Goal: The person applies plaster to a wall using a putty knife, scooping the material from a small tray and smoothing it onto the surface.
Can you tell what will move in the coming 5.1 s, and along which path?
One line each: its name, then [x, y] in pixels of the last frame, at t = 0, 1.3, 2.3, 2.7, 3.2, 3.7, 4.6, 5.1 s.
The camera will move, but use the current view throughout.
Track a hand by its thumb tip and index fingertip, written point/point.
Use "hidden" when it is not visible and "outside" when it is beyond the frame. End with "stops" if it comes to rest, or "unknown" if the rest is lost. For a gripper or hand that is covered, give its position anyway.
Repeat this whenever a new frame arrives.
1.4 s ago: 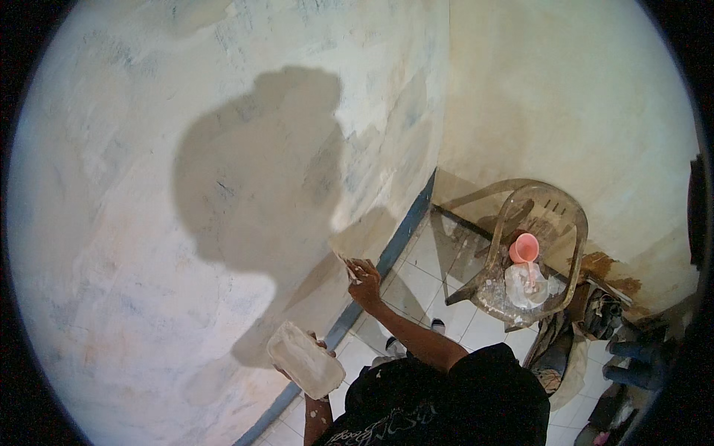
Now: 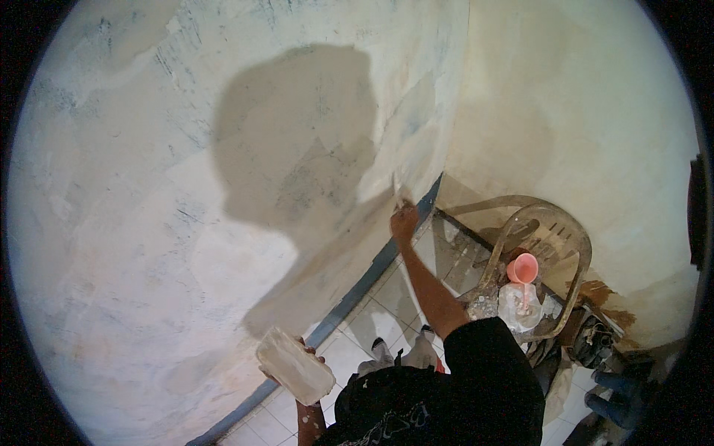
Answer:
red-handled putty knife: [397, 194] [344, 271] [332, 249] [391, 186] [395, 200] [390, 207] [345, 240] [394, 179]
right hand: [394, 217]/[397, 209] [354, 271]/[355, 265] [329, 261]/[331, 252] [391, 214]/[404, 196] [384, 216]/[392, 201] [386, 208]/[387, 202] [346, 253]/[344, 241] [394, 198]/[396, 192]

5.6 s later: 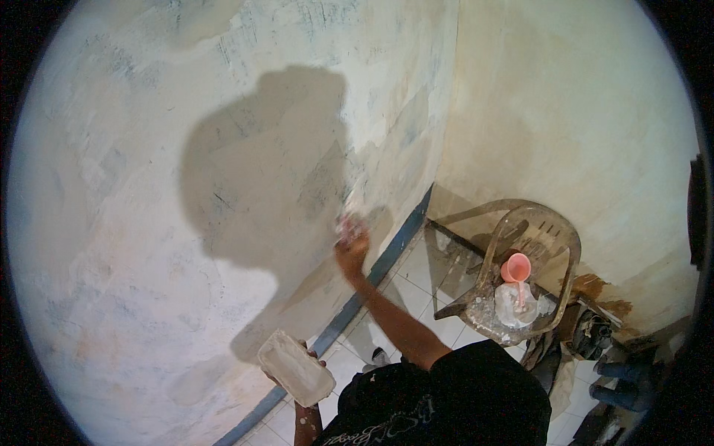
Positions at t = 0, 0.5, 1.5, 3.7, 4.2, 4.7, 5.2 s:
red-handled putty knife: [349, 221] [378, 216] [367, 213] [364, 252] [347, 278] [316, 299] [323, 277]
right hand: [344, 243]/[346, 229] [374, 231]/[374, 224] [349, 235]/[354, 226] [359, 257]/[361, 246] [350, 278]/[350, 273] [331, 297]/[329, 286] [324, 282]/[326, 272]

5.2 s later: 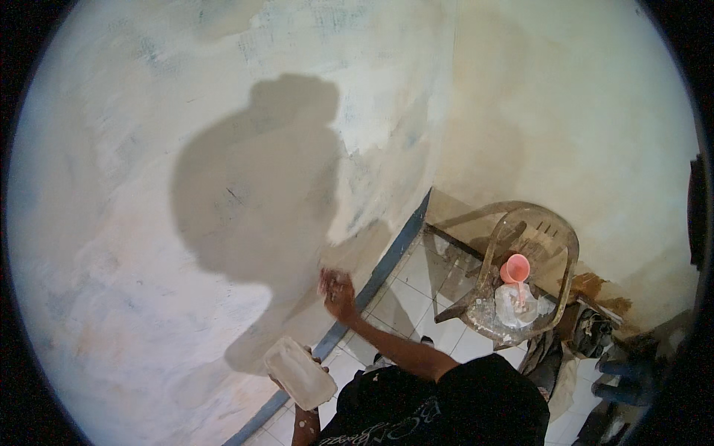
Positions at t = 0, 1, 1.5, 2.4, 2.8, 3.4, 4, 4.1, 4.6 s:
red-handled putty knife: [328, 274] [381, 217] [365, 259] [395, 191] [342, 274] [343, 254] [321, 269] [368, 246] [347, 260]
right hand: [329, 279]/[331, 269] [378, 237]/[382, 229] [368, 263]/[370, 256] [384, 209]/[390, 199] [344, 275]/[344, 263] [351, 262]/[354, 254] [331, 279]/[328, 269] [363, 251]/[362, 243] [358, 265]/[355, 253]

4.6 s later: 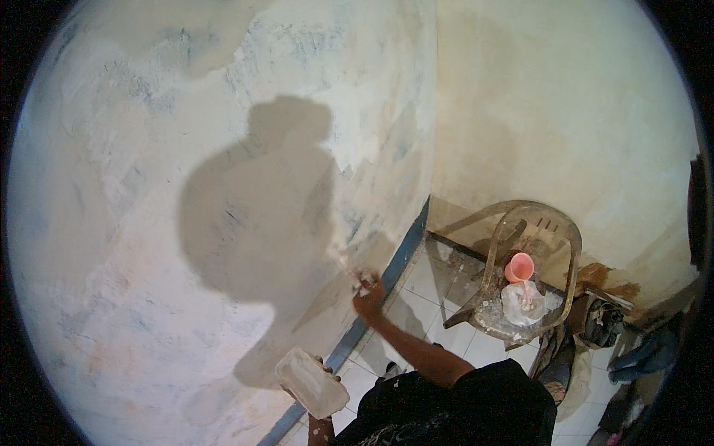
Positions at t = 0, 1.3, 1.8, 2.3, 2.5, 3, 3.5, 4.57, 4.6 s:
small rectangular plaster tray: [312, 382] [322, 368] [315, 379] [313, 384] [308, 387] [316, 374] [317, 383] [349, 355] [353, 349]
red-handled putty knife: [351, 271] [379, 254] [329, 311] [385, 233] [393, 216] [339, 288] [351, 259] [413, 270] [419, 265]
left hand: [283, 384]/[307, 360] [289, 369]/[315, 344] [282, 382]/[305, 357] [283, 385]/[308, 363] [280, 387]/[303, 365] [288, 375]/[312, 353] [288, 382]/[311, 361] [316, 353]/[345, 329] [321, 349]/[349, 325]
right hand: [363, 276]/[359, 264] [378, 256]/[381, 245] [336, 310]/[339, 300] [393, 249]/[392, 239] [399, 228]/[396, 221] [348, 296]/[347, 285] [356, 265]/[358, 253] [421, 274]/[416, 269] [428, 268]/[422, 263]

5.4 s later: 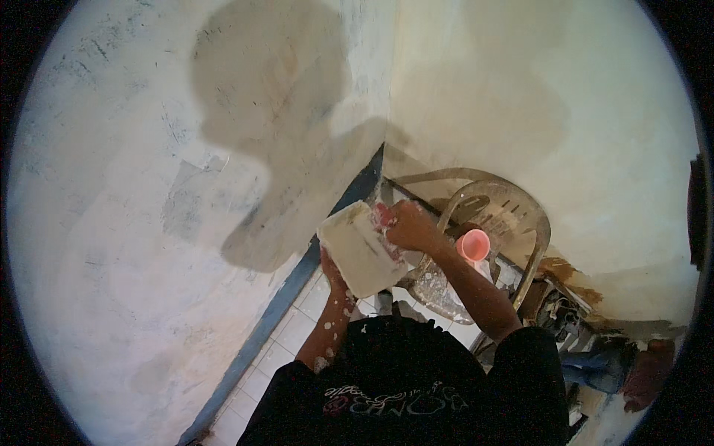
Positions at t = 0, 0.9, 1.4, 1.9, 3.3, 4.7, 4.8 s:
small rectangular plaster tray: [360, 249] [358, 226] [345, 225] [355, 218] [382, 213] [373, 208] [380, 207]
red-handled putty knife: [382, 230] [376, 208] [343, 212] [334, 225] [383, 186] [377, 184] [397, 184]
left hand: [318, 247]/[341, 229] [326, 217]/[348, 208] [320, 217]/[345, 208] [325, 218]/[346, 210] [357, 208]/[378, 197] [344, 200]/[364, 189] [343, 198]/[363, 187]
right hand: [387, 231]/[389, 217] [380, 215]/[385, 205] [353, 225]/[359, 217] [343, 233]/[345, 221] [391, 204]/[396, 188] [389, 198]/[391, 184] [403, 196]/[406, 184]

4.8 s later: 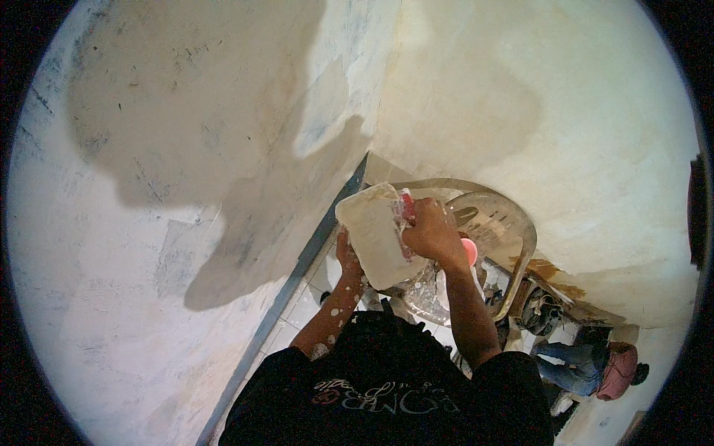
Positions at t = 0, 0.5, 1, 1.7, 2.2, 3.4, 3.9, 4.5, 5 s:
small rectangular plaster tray: [379, 235] [380, 237] [381, 238] [378, 241] [362, 229] hidden hidden [307, 288] [309, 289]
red-handled putty knife: [403, 220] [393, 229] [393, 228] [400, 243] [399, 154] [327, 61] [342, 62] [337, 113] [341, 98]
left hand: [341, 228]/[359, 215] [339, 229]/[357, 217] [343, 224]/[362, 213] [340, 224]/[356, 213] [317, 227]/[338, 210] unknown
right hand: [410, 233]/[412, 218] [404, 236]/[407, 227] [401, 227]/[398, 220] [399, 234]/[396, 232] [417, 147]/[404, 148] [345, 75]/[346, 68] [357, 66]/[359, 55] [341, 112]/[342, 97] [357, 104]/[358, 93]

